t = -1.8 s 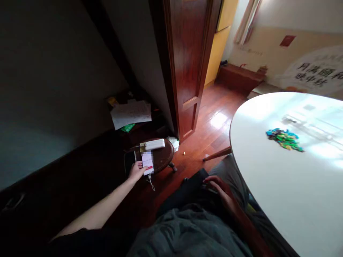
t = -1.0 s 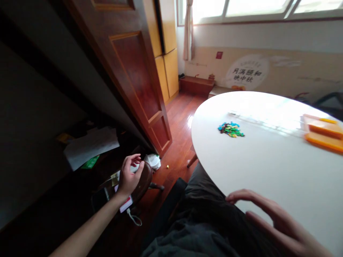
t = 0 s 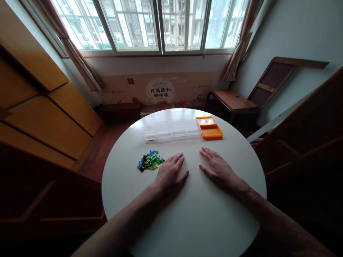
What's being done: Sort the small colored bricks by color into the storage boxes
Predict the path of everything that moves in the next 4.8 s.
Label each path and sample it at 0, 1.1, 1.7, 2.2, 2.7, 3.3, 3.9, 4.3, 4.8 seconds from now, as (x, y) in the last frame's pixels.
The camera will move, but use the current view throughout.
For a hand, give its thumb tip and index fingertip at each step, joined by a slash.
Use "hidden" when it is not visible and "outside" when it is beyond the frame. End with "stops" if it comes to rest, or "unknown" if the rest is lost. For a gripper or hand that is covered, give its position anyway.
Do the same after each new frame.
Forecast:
pile of small colored bricks: (151, 161) (151, 161) (151, 161) (151, 161) (151, 161) (151, 161) (151, 161) (151, 161) (164, 161)
left hand: (188, 172)/(187, 157) (181, 169)/(180, 157) (182, 170)/(181, 157) (181, 169)/(180, 157) (182, 170)/(180, 157) (182, 170)/(181, 158) (182, 169)/(181, 158) (161, 166)/(155, 146) (173, 168)/(169, 149)
right hand: (201, 166)/(199, 151) (191, 161)/(188, 149) (190, 157)/(189, 149) stops

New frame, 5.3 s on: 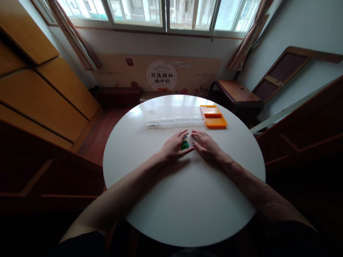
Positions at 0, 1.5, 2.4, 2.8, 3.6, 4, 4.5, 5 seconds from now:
pile of small colored bricks: (185, 144) (182, 141) (185, 139) (183, 138) stops
left hand: (194, 149)/(191, 133) (181, 150)/(178, 138) (185, 158)/(185, 138) (178, 141)/(177, 135) (177, 140)/(173, 137) (175, 142)/(174, 136) (174, 137)/(174, 136) (173, 134)/(175, 132)
right hand: (194, 143)/(190, 136) (185, 150)/(180, 139) (187, 145)/(185, 138) (188, 141)/(186, 138) (186, 144)/(186, 136) (183, 145)/(183, 135) (186, 138)/(186, 136) (190, 135)/(188, 135)

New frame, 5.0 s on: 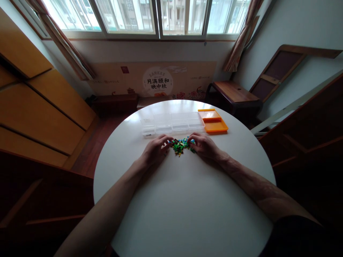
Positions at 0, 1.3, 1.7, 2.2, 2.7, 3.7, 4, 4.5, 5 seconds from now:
small green brick: hidden hidden (198, 149) (198, 140) (211, 123) (209, 128) stops
small green brick: hidden hidden hidden hidden hidden hidden (190, 150) (191, 140) (213, 124)
right hand: (190, 144)/(188, 144) (201, 151)/(200, 150) (199, 153)/(198, 151) (199, 141)/(198, 141) (213, 125)/(210, 125) (194, 153)/(193, 152) (192, 151)/(190, 152) (195, 142)/(193, 141) (213, 126)/(215, 123)

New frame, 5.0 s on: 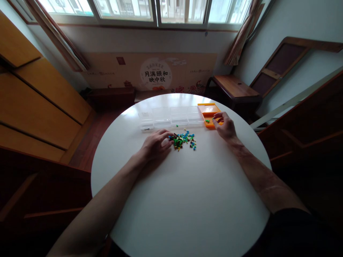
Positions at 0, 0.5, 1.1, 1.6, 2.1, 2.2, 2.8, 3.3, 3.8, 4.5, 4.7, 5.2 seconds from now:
pile of small colored bricks: (182, 141) (182, 141) (182, 141) (179, 139) (180, 138) (180, 138) (178, 138) (180, 134) stops
left hand: (172, 142)/(174, 137) (173, 144)/(172, 141) (166, 145)/(167, 146) (165, 144)/(163, 145) (172, 143)/(172, 135) (173, 148)/(173, 135) (179, 148)/(173, 135) (181, 141)/(174, 134) (171, 134)/(173, 133) (175, 140)/(174, 138) stops
right hand: (213, 120)/(214, 118) (199, 135)/(199, 135) (189, 143)/(194, 144) (186, 152)/(175, 152) (190, 142)/(182, 133) (191, 141)/(186, 130) (184, 149)/(183, 136) (182, 138)/(183, 133) (186, 135)/(184, 134) (186, 138)/(181, 136) (186, 139)/(182, 137) (185, 138)/(183, 138)

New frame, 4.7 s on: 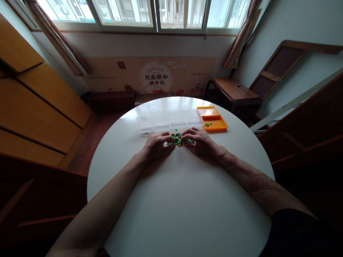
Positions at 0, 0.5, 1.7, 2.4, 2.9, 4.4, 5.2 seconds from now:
small green brick: hidden hidden hidden hidden hidden (189, 140) (208, 124)
right hand: (185, 143)/(181, 142) (184, 143)/(182, 143) (208, 120)/(209, 122) (189, 141)/(188, 140) (190, 141)/(189, 140) (189, 142)/(187, 142) (207, 125)/(207, 124)

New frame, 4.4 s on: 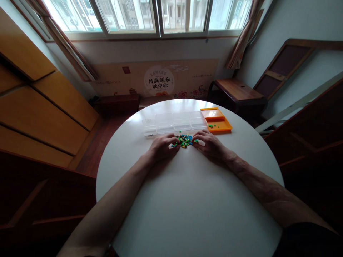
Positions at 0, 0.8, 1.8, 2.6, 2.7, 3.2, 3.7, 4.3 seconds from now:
small green brick: (194, 141) (212, 125) (218, 127) stops
small green brick: hidden hidden hidden (196, 142) (196, 142) (197, 138) (216, 123) (213, 127)
left hand: (178, 145)/(178, 145) (180, 144)/(179, 138) (183, 149)/(184, 138) (179, 145)/(178, 138) stops
right hand: (194, 144)/(192, 143) (211, 126)/(212, 125) (198, 143)/(195, 141) (196, 143)/(196, 143) (196, 143)/(196, 143) (197, 140)/(198, 140) (216, 124)/(215, 123) (196, 144)/(194, 143)

